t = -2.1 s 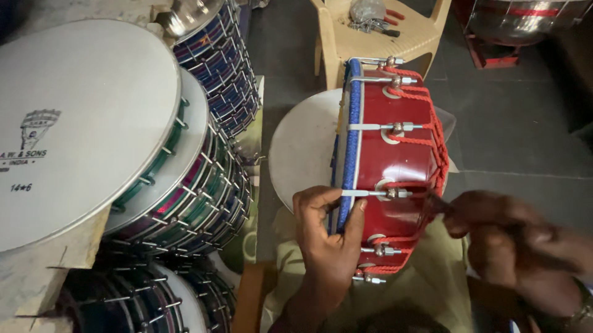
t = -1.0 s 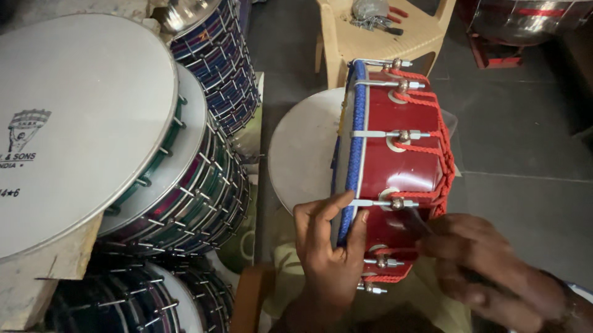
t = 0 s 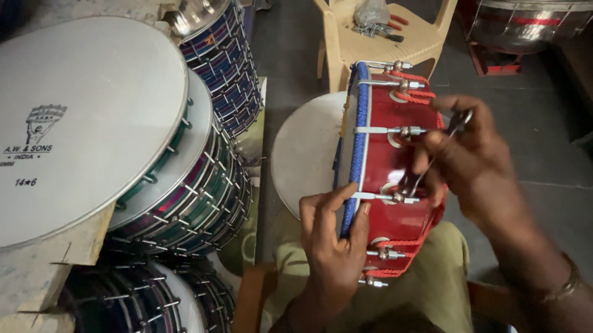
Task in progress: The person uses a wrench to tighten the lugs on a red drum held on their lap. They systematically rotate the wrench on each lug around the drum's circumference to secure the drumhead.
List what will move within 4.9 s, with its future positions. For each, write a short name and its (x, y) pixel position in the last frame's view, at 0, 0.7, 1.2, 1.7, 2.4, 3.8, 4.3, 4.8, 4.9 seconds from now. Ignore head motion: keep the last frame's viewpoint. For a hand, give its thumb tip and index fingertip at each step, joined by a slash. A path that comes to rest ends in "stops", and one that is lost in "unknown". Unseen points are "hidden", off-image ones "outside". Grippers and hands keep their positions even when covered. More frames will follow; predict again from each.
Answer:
metal wrench: (437, 154) (444, 146) (500, 170) (442, 203) (444, 212) (442, 215) (442, 220) stops
left hand: (365, 208)/(351, 185) (364, 205)/(350, 182) (364, 206)/(349, 183) (368, 205)/(354, 181) (366, 205)/(352, 179) (368, 207)/(346, 187) (368, 207)/(346, 187) (365, 203)/(339, 187) (365, 204)/(340, 187)
right hand: (446, 138)/(455, 108) (442, 140)/(449, 110) (511, 159)/(524, 131) (416, 209)/(418, 185) (415, 205)/(414, 187) (407, 198)/(408, 180) (406, 204)/(408, 183) (405, 201)/(409, 183) (404, 198)/(409, 182)

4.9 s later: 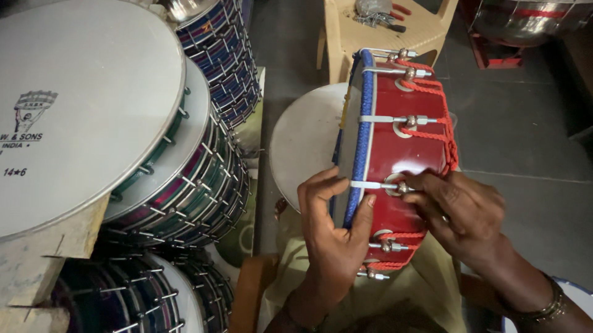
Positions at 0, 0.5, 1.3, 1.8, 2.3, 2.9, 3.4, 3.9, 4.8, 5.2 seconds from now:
red drum with blue rim: (394, 162) (396, 162) (390, 145) (389, 139) (383, 153) (383, 153) (383, 151) (381, 149) (384, 147) (383, 153)
metal wrench: (445, 216) (446, 212) hidden hidden (510, 175) (527, 211) (549, 164) (497, 171) (449, 99) (487, 140)
left hand: (369, 199)/(343, 181) (369, 196)/(345, 179) (388, 216)/(364, 167) (371, 213)/(367, 201) (372, 175)/(366, 168) (373, 153)/(369, 142) (374, 144)/(370, 131) (378, 141)/(372, 134) (375, 141)/(345, 87) (367, 147)/(333, 95)
right hand: (408, 193)/(413, 176) (407, 194)/(408, 175) (404, 152)/(402, 138) (405, 153)/(406, 139) (493, 150)/(484, 141) (478, 206)/(506, 183) (534, 120)/(536, 137) (540, 158)/(514, 156) (433, 87)/(455, 62) (490, 125)/(525, 104)

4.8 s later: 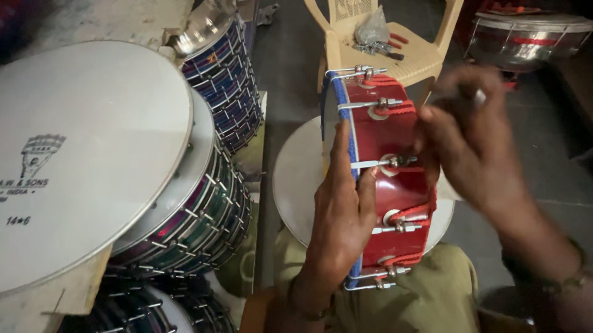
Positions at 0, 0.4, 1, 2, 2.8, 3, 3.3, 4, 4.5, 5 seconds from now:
metal wrench: (443, 128) (483, 170) (444, 121) (422, 110) (454, 133) (441, 117) (486, 133) (431, 117) (457, 173) (430, 115)
left hand: (373, 170)/(341, 118) (365, 175)/(330, 126) (364, 183)/(334, 136) (361, 183)/(333, 136) (363, 183)/(339, 140) (367, 187)/(345, 141) (367, 186)/(341, 141) (366, 186)/(344, 141) (364, 187)/(339, 142) (364, 186)/(338, 139)
right hand: (427, 116)/(447, 93) (485, 156)/(517, 135) (437, 97)/(453, 80) (414, 78)/(419, 68) (456, 120)/(474, 108) (434, 86)/(443, 75) (484, 111)/(503, 90) (416, 94)/(424, 80) (454, 163)/(480, 152) (417, 90)/(422, 74)

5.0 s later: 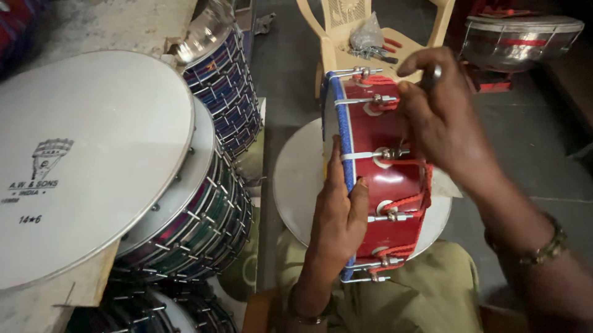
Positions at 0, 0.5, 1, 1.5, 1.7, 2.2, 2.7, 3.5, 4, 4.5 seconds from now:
red drum with blue rim: (379, 172) (377, 174) (376, 167) (380, 166) (381, 164) (377, 176) (369, 167) (369, 166) (371, 167) (370, 159)
metal wrench: (419, 113) (450, 145) (418, 108) (457, 74) (490, 109) (463, 173) (425, 192) (428, 194) (444, 116) (435, 165)
left hand: (362, 180)/(336, 137) (361, 177)/(337, 136) (360, 167)/(337, 128) (360, 209)/(341, 171) (359, 203)/(334, 166) (352, 205)/(330, 161) (353, 208)/(325, 161) (354, 209)/(327, 163) (355, 205)/(326, 162) (356, 203)/(330, 156)
right hand: (406, 91)/(410, 76) (453, 135)/(475, 117) (406, 83)/(417, 71) (471, 42)/(481, 31) (516, 79)/(526, 68) (472, 164)/(497, 146) (417, 189)/(442, 181) (437, 183)/(462, 163) (445, 103)/(460, 81) (432, 155)/(456, 143)

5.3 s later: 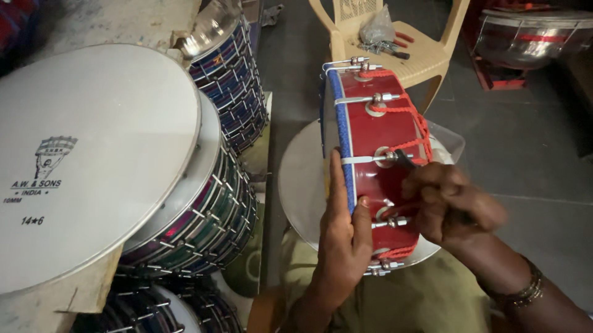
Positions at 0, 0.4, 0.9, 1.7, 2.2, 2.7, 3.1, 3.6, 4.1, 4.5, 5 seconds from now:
red drum with blue rim: (377, 164) (378, 167) (378, 165) (381, 160) (383, 153) (377, 144) stops
metal wrench: (431, 187) (434, 116) (438, 179) (483, 138) (461, 181) (444, 153) (466, 162) (428, 132) (421, 195) (422, 127) (427, 182)
left hand: (362, 199)/(333, 153) (361, 198)/(333, 148) (363, 194)/(334, 149) (364, 193)/(365, 171) (358, 179)/(328, 146) (362, 182)/(343, 164) (359, 181)/(340, 165) (360, 182)/(341, 164) (359, 184)/(338, 155) stops
right hand: (439, 169)/(467, 157) (424, 95)/(436, 73) (440, 167)/(455, 162) (480, 125)/(512, 100) (464, 182)/(489, 169) (447, 138)/(461, 126) (464, 146)/(489, 128) (421, 110)/(432, 93) (426, 188)/(445, 189) (423, 104)/(433, 87) (433, 173)/(451, 167)

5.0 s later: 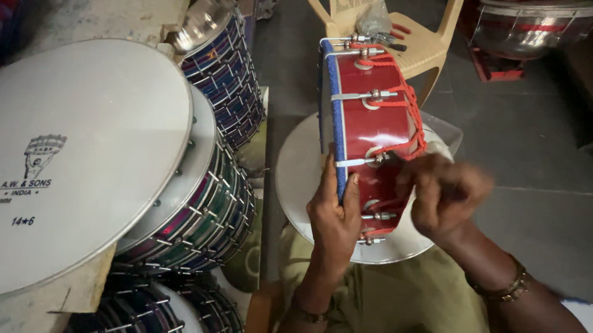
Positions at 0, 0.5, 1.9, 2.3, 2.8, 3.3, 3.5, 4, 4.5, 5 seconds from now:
red drum with blue rim: (371, 139) (370, 142) (368, 136) (373, 139) (371, 133) (375, 145) (380, 144) (395, 177) (373, 195) (367, 188)
metal wrench: (422, 176) (448, 138) (418, 125) (462, 151) (421, 134) (430, 127) (438, 137) (538, 173) (493, 170) (450, 164)
left hand: (352, 176)/(331, 147) (351, 178)/(330, 148) (352, 174)/(331, 145) (354, 170)/(333, 139) (355, 167)/(335, 136) (367, 195)/(360, 172) (375, 216)/(366, 201) (379, 172)/(370, 160) (352, 177)/(342, 133) (356, 203)/(324, 150)
right hand: (428, 166)/(445, 160) (441, 124)/(456, 106) (409, 104)/(419, 88) (453, 135)/(474, 115) (412, 116)/(425, 105) (419, 106)/(428, 83) (435, 125)/(452, 103) (552, 155)/(575, 136) (493, 164)/(524, 143) (447, 153)/(476, 138)

